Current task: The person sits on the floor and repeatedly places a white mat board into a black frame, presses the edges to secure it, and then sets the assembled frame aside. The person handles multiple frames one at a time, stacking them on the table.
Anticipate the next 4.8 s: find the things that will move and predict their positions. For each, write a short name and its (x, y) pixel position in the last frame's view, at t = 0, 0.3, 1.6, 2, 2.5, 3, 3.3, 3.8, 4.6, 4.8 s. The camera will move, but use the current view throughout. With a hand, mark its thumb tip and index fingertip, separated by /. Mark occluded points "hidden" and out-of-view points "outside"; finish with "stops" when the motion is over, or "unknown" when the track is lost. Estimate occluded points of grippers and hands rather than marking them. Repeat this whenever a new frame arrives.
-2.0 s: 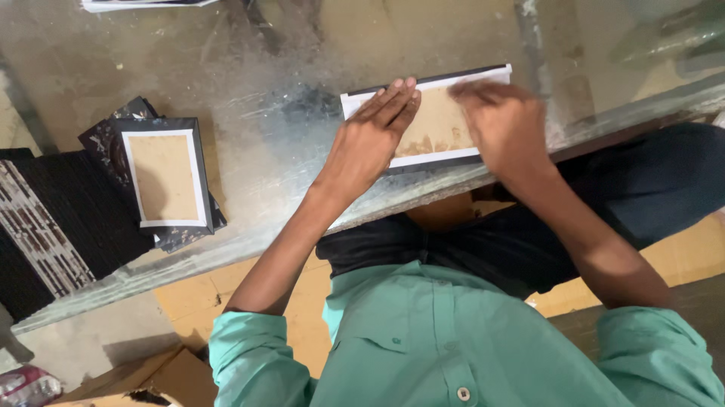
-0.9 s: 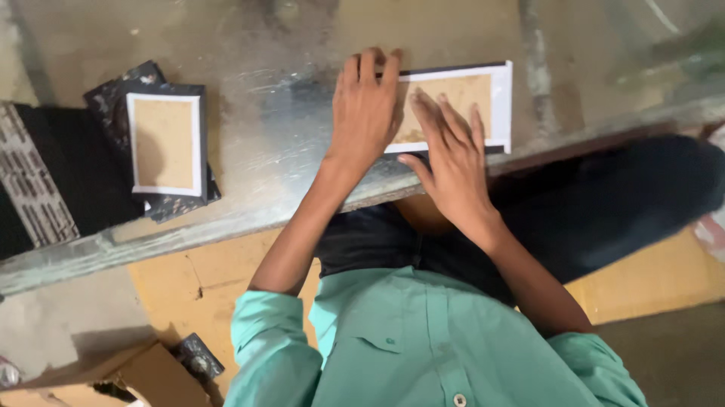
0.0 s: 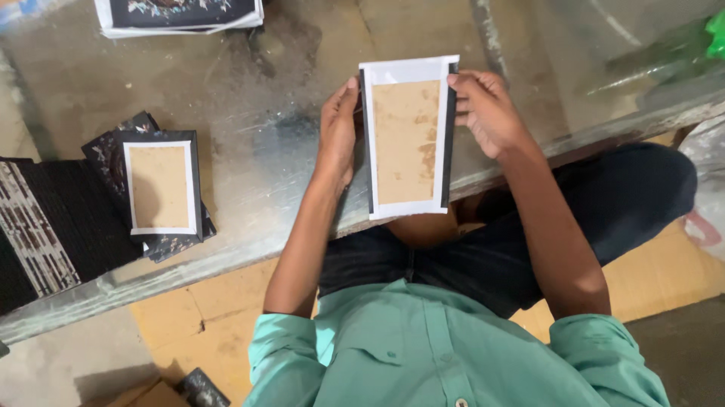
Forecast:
board wrapped in black clock-print paper: (407, 138) (408, 138) (403, 154) (402, 162) (400, 157) (381, 159) (405, 181) (442, 114) (421, 169) (422, 172)
left hand: (354, 80)/(379, 82) (352, 78)/(377, 82) (386, 121)/(384, 59) (390, 143)/(397, 111) (430, 63)/(435, 27) (474, 68)/(490, 32) (442, 85)/(445, 57) (364, 124)/(352, 71) (379, 111)/(401, 130) (383, 115)/(402, 130)
right hand: (452, 71)/(437, 85) (455, 66)/(439, 85) (427, 100)/(430, 89) (405, 162)/(405, 95) (400, 149)/(406, 115) (393, 153)/(485, 82) (394, 208)/(461, 114) (465, 118)/(516, 74) (464, 113)/(446, 122) (458, 122)/(446, 123)

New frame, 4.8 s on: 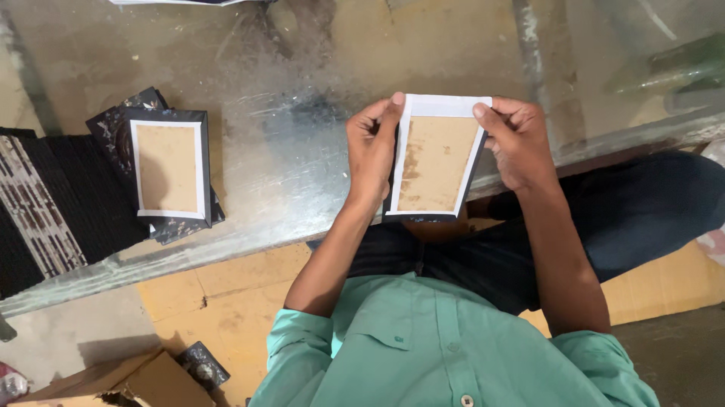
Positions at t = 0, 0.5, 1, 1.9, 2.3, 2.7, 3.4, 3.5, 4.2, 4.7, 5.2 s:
board wrapped in black clock-print paper: (435, 159) (437, 159) (423, 171) (423, 160) (414, 164) (419, 152) (144, 162) (130, 158) (137, 150) stops
board wrapped in black clock-print paper: hidden hidden hidden hidden hidden hidden hidden hidden outside (229, 24) (418, 209)
left hand: (398, 97)/(417, 113) (408, 115)/(416, 111) (385, 125)/(392, 110) (419, 63)/(417, 59) (441, 44)/(440, 38) (467, 65)/(457, 27) (208, 186)/(163, 152) (196, 166)/(153, 133) outside (285, 50)/(291, 61) (385, 165)/(401, 94)
right hand: (476, 108)/(463, 108) (474, 120)/(465, 109) (448, 125)/(449, 119) (425, 166)/(427, 128) (416, 163)/(481, 88) (407, 207)/(468, 105) (442, 151)/(502, 100) (443, 149)/(497, 99) (448, 152)/(481, 111) (444, 167)/(508, 93) (463, 194)/(461, 173)

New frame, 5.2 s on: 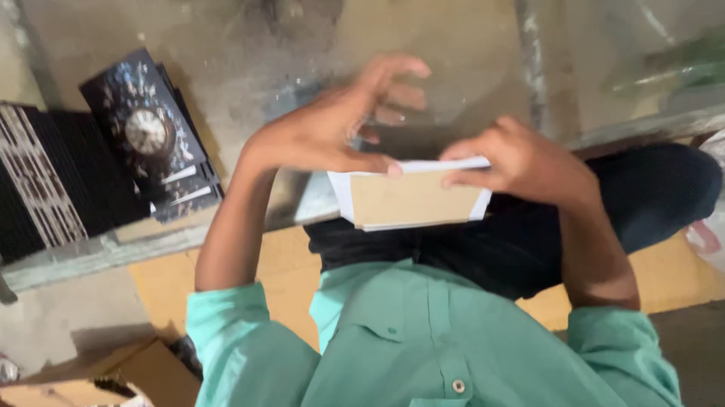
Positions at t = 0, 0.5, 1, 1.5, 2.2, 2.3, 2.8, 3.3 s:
board wrapped in black clock-print paper: (412, 194) (425, 130) (423, 132) (415, 104) (436, 129) (434, 135) (428, 125) (445, 128)
left hand: (381, 153)/(399, 83) (387, 134)/(407, 98) (355, 125)/(359, 94) (373, 133)/(389, 94) (385, 129)/(410, 94) (388, 133)/(409, 101) (317, 120)/(326, 95) (400, 149)/(400, 141)
right hand: (457, 188)/(455, 168) (446, 109)/(439, 96) (460, 143)/(515, 75) (456, 157)/(451, 126) (471, 118)/(462, 95) (466, 123)/(459, 105) (466, 141)/(534, 73) (474, 125)/(518, 70)

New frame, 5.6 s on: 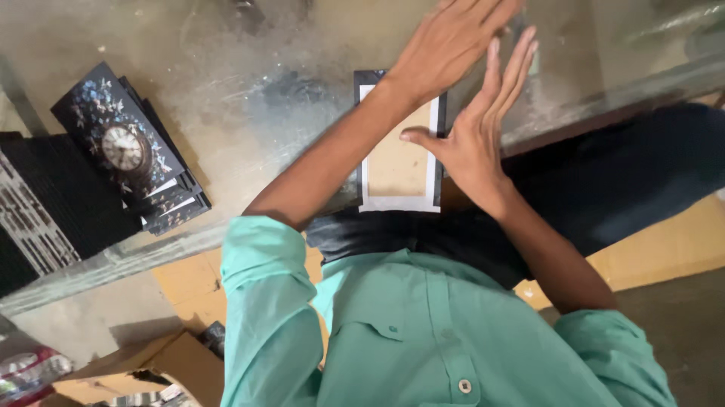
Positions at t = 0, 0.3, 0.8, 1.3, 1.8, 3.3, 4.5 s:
board wrapped in black clock-print paper: (400, 140) (405, 148) (446, 44) (445, 144) (435, 151) (411, 163) (126, 161)
left hand: (500, 35)/outside (443, 20)/outside (363, 74)/(364, 47) (391, 97)/(416, 105) (384, 102)/(403, 102) (460, 62)/(495, 7) (183, 175)/(136, 151)
right hand: (404, 140)/(499, 60) (404, 168)/(479, 69) (466, 120)/(616, 49) (505, 77)/(473, 92) (477, 94)/(466, 97) (422, 162)/(459, 107) (455, 138)/(507, 79)

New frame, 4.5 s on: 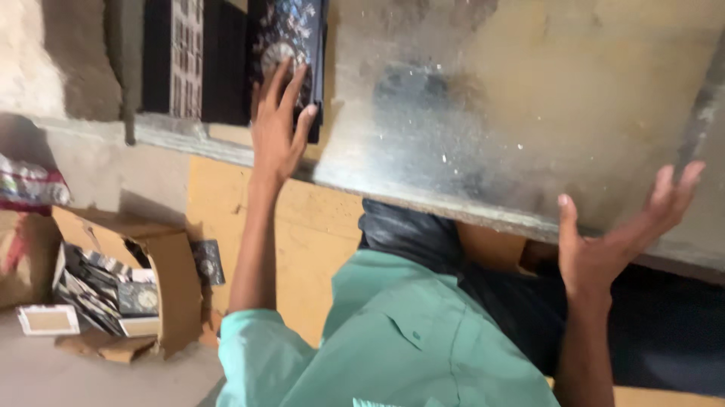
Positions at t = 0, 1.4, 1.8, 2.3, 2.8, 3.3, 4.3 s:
board wrapped in black clock-print paper: (285, 57) (278, 73) stops
board wrapped in black clock-print paper: hidden hidden outside outside outside (521, 223) (565, 174)
right hand: (565, 205)/(662, 181) (566, 203)/(618, 174) (569, 204)/(614, 178) (570, 206)/(610, 181) (576, 210)/(636, 183) (560, 252)/(576, 235) (594, 202)/(692, 172)

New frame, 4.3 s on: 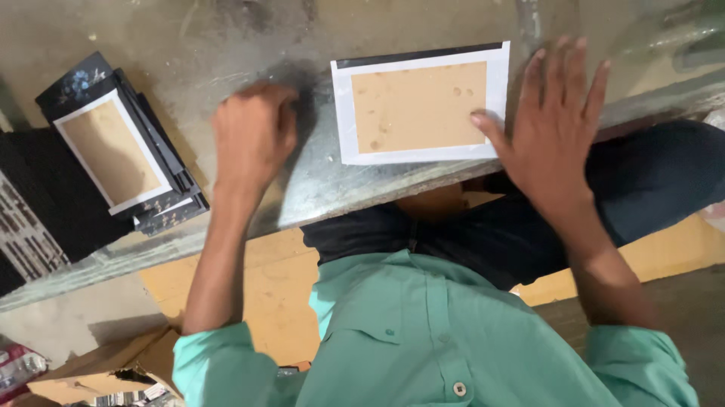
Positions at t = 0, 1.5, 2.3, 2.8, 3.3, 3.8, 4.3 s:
board wrapped in black clock-print paper: (420, 105) (436, 114) (433, 113) (435, 110) (431, 106) (429, 98) (426, 99)
left hand: (299, 100)/(311, 72) (392, 106)/(392, 81) (377, 119)/(420, 70) (395, 123)/(416, 96) (400, 121)/(416, 81) (377, 124)/(335, 68) (410, 74)/(394, 87)
right hand: (460, 116)/(525, 39) (473, 89)/(472, 65) (475, 92)/(475, 70) (420, 130)/(425, 74) (428, 133)/(472, 51) (440, 127)/(516, 52) (437, 132)/(549, 46)

